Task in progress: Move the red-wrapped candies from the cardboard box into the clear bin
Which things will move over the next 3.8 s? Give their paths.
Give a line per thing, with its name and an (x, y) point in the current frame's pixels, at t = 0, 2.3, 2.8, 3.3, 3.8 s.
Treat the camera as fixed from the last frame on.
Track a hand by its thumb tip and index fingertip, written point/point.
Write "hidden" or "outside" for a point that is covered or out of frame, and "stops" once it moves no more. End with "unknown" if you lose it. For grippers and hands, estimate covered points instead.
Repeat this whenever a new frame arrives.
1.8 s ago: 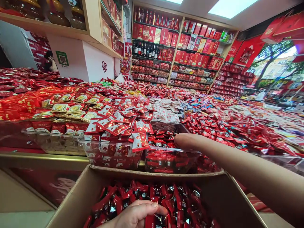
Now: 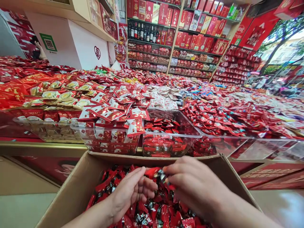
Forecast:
red and black wrapped candy: hidden hidden (158, 183) (161, 184) (162, 124)
left hand: (145, 169)/(153, 173) (153, 215)/(157, 202) (161, 194)/(167, 190) (159, 205)/(166, 190) (154, 215)/(162, 206)
right hand: (178, 182)/(169, 184) (168, 208)/(166, 210) (165, 181)/(164, 180) (170, 187)/(167, 189) (165, 126)/(164, 125)

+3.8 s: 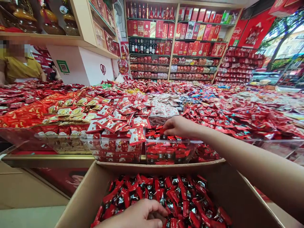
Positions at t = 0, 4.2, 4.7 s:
right hand: (166, 133)/(165, 133) (163, 150)/(168, 150) (160, 129)/(162, 132)

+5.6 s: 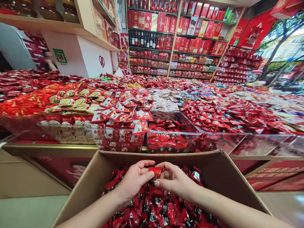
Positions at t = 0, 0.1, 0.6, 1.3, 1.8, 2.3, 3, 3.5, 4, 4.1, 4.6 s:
red and black wrapped candy: (155, 174) (155, 169) (153, 166) (153, 164) (152, 165) (166, 161) hidden hidden hidden hidden hidden
left hand: (155, 171)/(155, 163) (154, 169)/(155, 162) (157, 173)/(157, 166) (153, 166)/(153, 157) (148, 163)/(150, 155) (146, 159)/(154, 159) (158, 202)/(163, 201) unknown
right hand: (157, 182)/(156, 170) (157, 180)/(157, 168) (159, 175)/(161, 172) (165, 177)/(159, 175) (163, 179)/(158, 178) (172, 163)/(166, 159) (170, 132)/(170, 132) (168, 120)/(170, 122) (166, 212)/(163, 206) (164, 203)/(162, 197) (162, 178)/(161, 176)

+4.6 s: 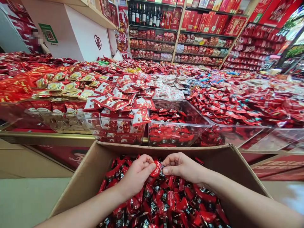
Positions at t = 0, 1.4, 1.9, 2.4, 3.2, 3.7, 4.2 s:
right hand: (164, 173)/(162, 170) (188, 117)/(190, 116) unknown

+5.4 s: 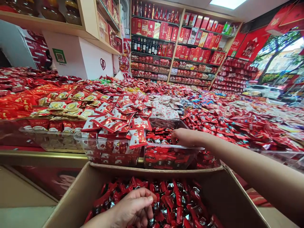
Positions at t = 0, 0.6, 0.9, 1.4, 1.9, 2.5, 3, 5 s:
left hand: (152, 197)/(155, 200) outside unknown
right hand: (177, 146)/(176, 146) (173, 207)/(169, 204) outside outside (158, 210)/(159, 195) (158, 197)/(158, 193) (160, 194)/(159, 185) (152, 143)/(151, 139)

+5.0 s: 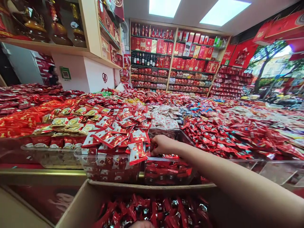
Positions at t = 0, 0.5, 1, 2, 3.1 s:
red and black wrapped candy: hidden hidden (170, 144) (185, 160) hidden
right hand: (153, 156)/(152, 152) (152, 156)/(152, 150) (179, 144)/(184, 146) (193, 169)/(187, 163) (184, 170)/(187, 168)

